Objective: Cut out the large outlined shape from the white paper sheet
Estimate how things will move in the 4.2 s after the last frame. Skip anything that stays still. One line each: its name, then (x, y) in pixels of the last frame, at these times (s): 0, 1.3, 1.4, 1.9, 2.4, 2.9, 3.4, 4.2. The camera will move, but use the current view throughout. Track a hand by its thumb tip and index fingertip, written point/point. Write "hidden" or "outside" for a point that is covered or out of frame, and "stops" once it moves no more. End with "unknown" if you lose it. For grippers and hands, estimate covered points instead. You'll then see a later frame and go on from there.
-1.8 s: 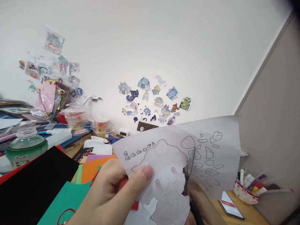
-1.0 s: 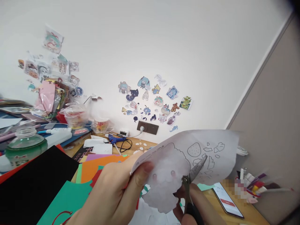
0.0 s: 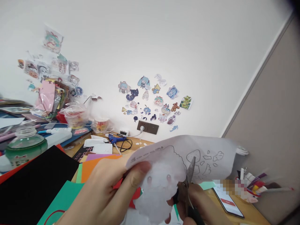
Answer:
white paper sheet with outlined drawings: (176, 166) (174, 175) (174, 176) (169, 171) (172, 167) (175, 171) (176, 173) (176, 178)
black-handled scissors: (187, 191) (189, 194) (189, 194) (185, 194) (187, 190) (188, 193) (188, 195) (191, 198)
left hand: (146, 168)/(136, 193) (149, 173)/(136, 199) (149, 172)/(135, 200) (143, 156)/(139, 179) (155, 173)/(153, 190) (156, 181)/(162, 190) (164, 180)/(168, 197) (154, 188)/(160, 202)
right hand: (170, 222)/(164, 204) (192, 222)/(190, 220) (192, 222)/(191, 219) (190, 224)/(189, 221) (185, 224)/(181, 213) (176, 224)/(175, 208) (172, 222)/(163, 207) (183, 221)/(181, 210)

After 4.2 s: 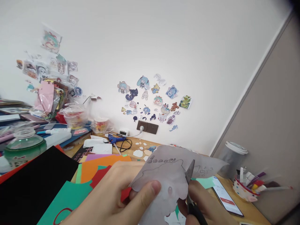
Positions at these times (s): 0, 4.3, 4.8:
white paper sheet with outlined drawings: (174, 178) (171, 187) (175, 189)
left hand: (153, 187)/(159, 202) (157, 184)/(151, 210) (166, 188)/(161, 192)

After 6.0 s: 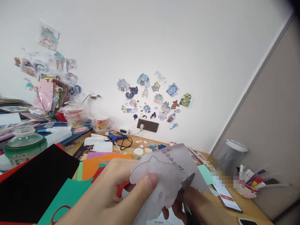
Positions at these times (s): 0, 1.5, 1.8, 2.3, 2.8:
white paper sheet with outlined drawings: (170, 179) (166, 177) (166, 179) (171, 174) (164, 180)
left hand: (161, 175)/(168, 204) (153, 174)/(148, 200) (150, 172)/(151, 194) (155, 176)/(148, 204) (145, 175)/(147, 194)
right hand: (154, 191)/(159, 207) (169, 206)/(165, 199) (169, 222)/(169, 212) unknown

